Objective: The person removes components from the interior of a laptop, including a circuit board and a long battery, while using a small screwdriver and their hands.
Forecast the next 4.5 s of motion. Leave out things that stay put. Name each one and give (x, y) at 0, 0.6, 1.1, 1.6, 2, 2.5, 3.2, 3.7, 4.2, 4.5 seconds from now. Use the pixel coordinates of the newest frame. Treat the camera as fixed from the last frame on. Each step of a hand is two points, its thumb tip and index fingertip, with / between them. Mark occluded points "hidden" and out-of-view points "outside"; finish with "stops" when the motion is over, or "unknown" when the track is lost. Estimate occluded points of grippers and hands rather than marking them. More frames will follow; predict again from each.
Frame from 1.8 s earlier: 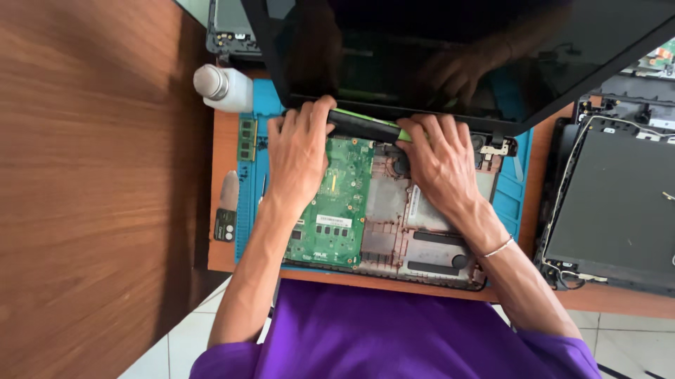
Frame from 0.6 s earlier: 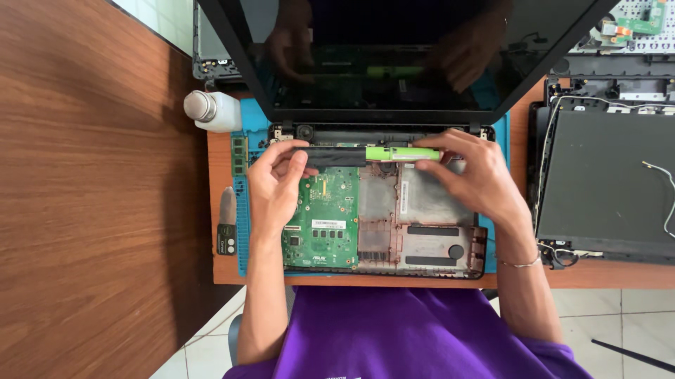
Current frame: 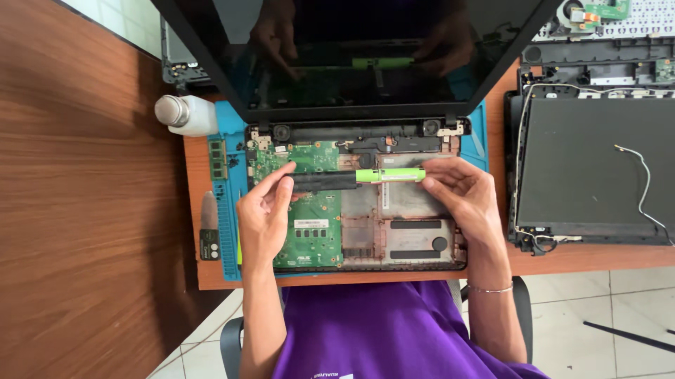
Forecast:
long black and green battery: (354, 178) (369, 174) (379, 168) (438, 143) (572, 134) outside outside outside outside outside
left hand: (292, 178)/(294, 162) (299, 178)/(297, 169) (304, 174)/(304, 160) (341, 161)/(339, 147) (436, 159)/(431, 146) (554, 108)/(534, 85) (554, 12)/outside (550, 16)/outside (608, 95)/(603, 80) (555, 163)/(549, 147)
right hand: (425, 182)/(425, 165) (436, 180)/(439, 168) (443, 175)/(446, 162) (499, 159)/(499, 146) (613, 151)/(611, 143) outside outside outside (672, 91)/(662, 70) (614, 151)/(599, 127)

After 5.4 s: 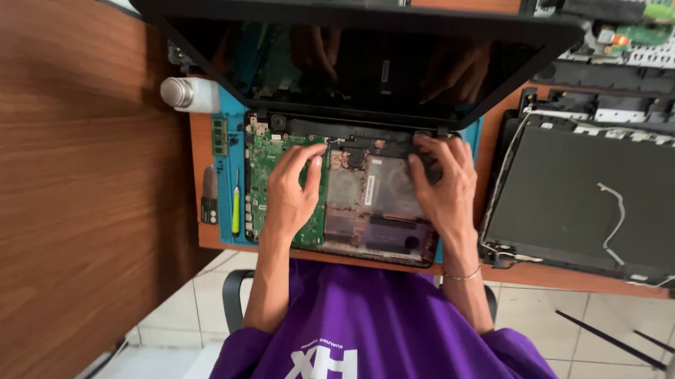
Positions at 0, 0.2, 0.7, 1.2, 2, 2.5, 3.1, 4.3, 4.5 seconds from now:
small green-handled screwdriver: (236, 203) (236, 203) (236, 203) (223, 213) (287, 180) (339, 147) (323, 152) (170, 240) (172, 239)
left hand: (318, 159)/(321, 147) (307, 169)/(312, 157) (231, 200)/(223, 191) (225, 222)/(211, 216) (286, 188)/(282, 179) (337, 152)/(336, 145) (319, 155)/(318, 151) (173, 242)/(168, 231) (177, 242)/(173, 229)
right hand: (414, 156)/(419, 139) (398, 158)/(404, 139) (391, 164)/(393, 150) (385, 170)/(390, 157) (383, 178)/(386, 162) (383, 179)/(388, 161) (383, 179)/(386, 162) (381, 177)/(379, 167) (381, 176)/(380, 167)

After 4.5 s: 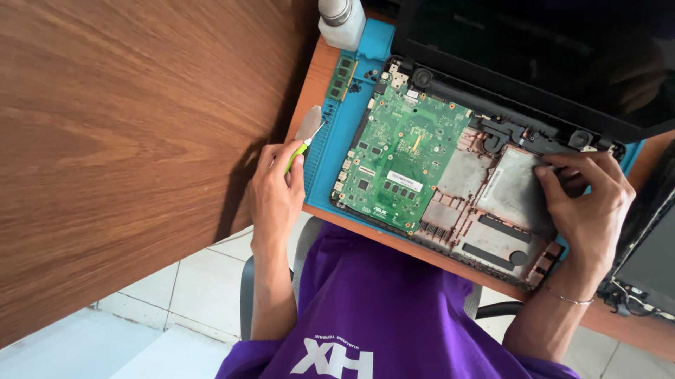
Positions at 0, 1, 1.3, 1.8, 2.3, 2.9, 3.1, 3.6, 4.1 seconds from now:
small green-handled screwdriver: (297, 153) (306, 155) (333, 161) (342, 157) (340, 163) hidden hidden hidden hidden
left hand: (300, 158)/(301, 142) (304, 158)/(307, 130) (339, 159)/(330, 150) (347, 153)/(337, 148) (355, 142)/(351, 122) (373, 130)/(371, 105) (369, 129)/(372, 107) (366, 131)/(373, 115) (367, 132)/(376, 121)
right hand: (545, 174)/(553, 163) (552, 173)/(558, 162) (550, 173)/(557, 164) (549, 179)/(561, 165) (593, 200)/(627, 177) (659, 236)/(632, 190) (648, 230)/(631, 188) (633, 229)/(630, 189) (625, 231)/(631, 191)

